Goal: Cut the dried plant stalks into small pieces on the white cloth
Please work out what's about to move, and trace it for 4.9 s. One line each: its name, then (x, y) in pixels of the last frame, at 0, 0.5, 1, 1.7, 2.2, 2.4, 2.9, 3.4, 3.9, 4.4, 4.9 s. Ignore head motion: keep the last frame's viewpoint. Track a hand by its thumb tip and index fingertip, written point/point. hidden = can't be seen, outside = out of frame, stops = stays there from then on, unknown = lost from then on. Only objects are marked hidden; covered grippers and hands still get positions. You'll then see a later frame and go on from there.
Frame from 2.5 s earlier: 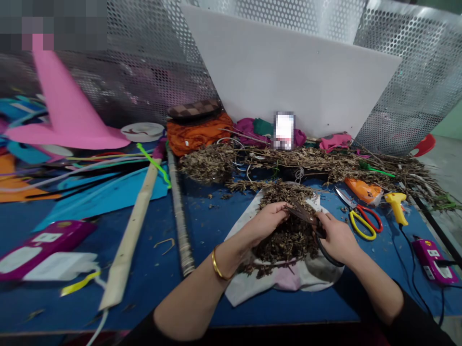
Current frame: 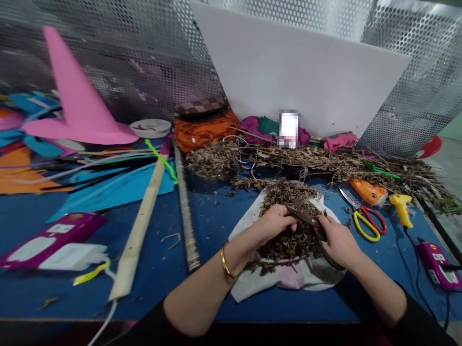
left hand: (298, 223)/(295, 231) (298, 224)/(298, 231) (300, 221)/(294, 230) (300, 212)/(298, 218) (302, 214)/(302, 218) (303, 216)/(303, 221) (299, 214)/(298, 221) (300, 215)/(298, 223) (299, 216)/(297, 224) (299, 216)/(299, 222) (301, 217)/(297, 225)

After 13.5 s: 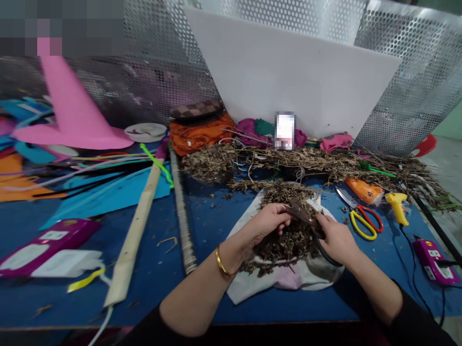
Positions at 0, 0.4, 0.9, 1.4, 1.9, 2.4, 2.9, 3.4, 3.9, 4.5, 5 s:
large dark metal scissors: (314, 226) (314, 226) (313, 228) (315, 225) (314, 226) (315, 226) (313, 227) (312, 228) (313, 227) (313, 228) (323, 224)
right hand: (319, 235)/(314, 220) (317, 236)/(313, 219) (317, 236)/(314, 225) (317, 235)/(314, 217) (316, 235)/(313, 218) (319, 236)/(314, 225) (318, 238)/(313, 222) (317, 236)/(313, 224) (316, 235)/(312, 222) (316, 236)/(312, 225) (317, 232)/(321, 210)

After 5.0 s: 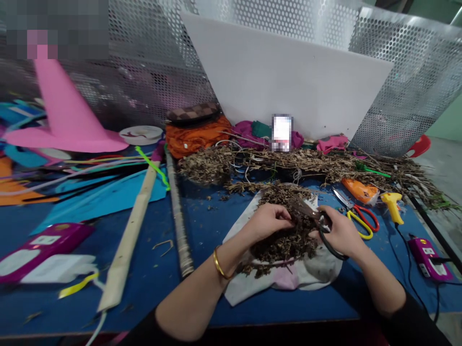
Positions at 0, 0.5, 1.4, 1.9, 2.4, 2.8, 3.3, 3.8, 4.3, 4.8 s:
large dark metal scissors: (318, 223) (339, 223) (335, 248) stops
left hand: (293, 224)/(291, 223) (283, 203)/(285, 204) (288, 208)/(289, 209) (285, 197)/(285, 194) (289, 201)/(288, 199) (283, 197)/(280, 195) (277, 195)/(278, 194) stops
right hand: (315, 232)/(318, 211) (344, 223)/(336, 206) (320, 188)/(318, 188) (320, 201)/(318, 204) (309, 202)/(305, 203) (321, 196)/(316, 196) (327, 193)/(323, 192) (320, 198)/(317, 202) (322, 200)/(318, 206) (317, 204)/(315, 209)

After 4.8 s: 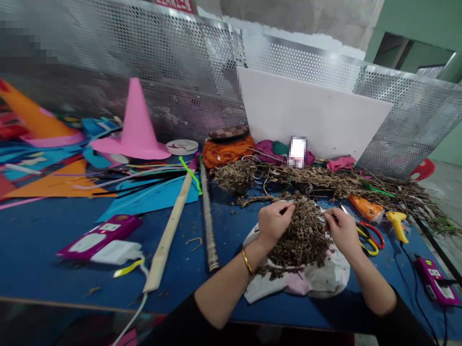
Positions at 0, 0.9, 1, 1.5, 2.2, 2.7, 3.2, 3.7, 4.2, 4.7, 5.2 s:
large dark metal scissors: (348, 237) (348, 237) (348, 237) (348, 237) (348, 237) (346, 234) (349, 237) (358, 234) (334, 221) (330, 222) (327, 227)
left hand: (293, 206)/(295, 206) (307, 213)/(313, 214) (306, 213)/(311, 214) (312, 220)/(316, 211) (309, 224)/(312, 215) (299, 216)/(304, 212) (299, 217)/(303, 213) (297, 217)/(298, 219) (296, 215)/(300, 214) (300, 222)/(304, 223) (301, 227)/(298, 238)
right hand: (327, 215)/(325, 220) (304, 227)/(305, 234) (306, 226)/(308, 235) (324, 213)/(324, 216) (323, 210)/(321, 212) (355, 246)/(347, 223) (364, 249)/(351, 228) (356, 245)/(357, 228) (328, 240)/(330, 223) (323, 249)/(325, 228) (334, 250)/(323, 233)

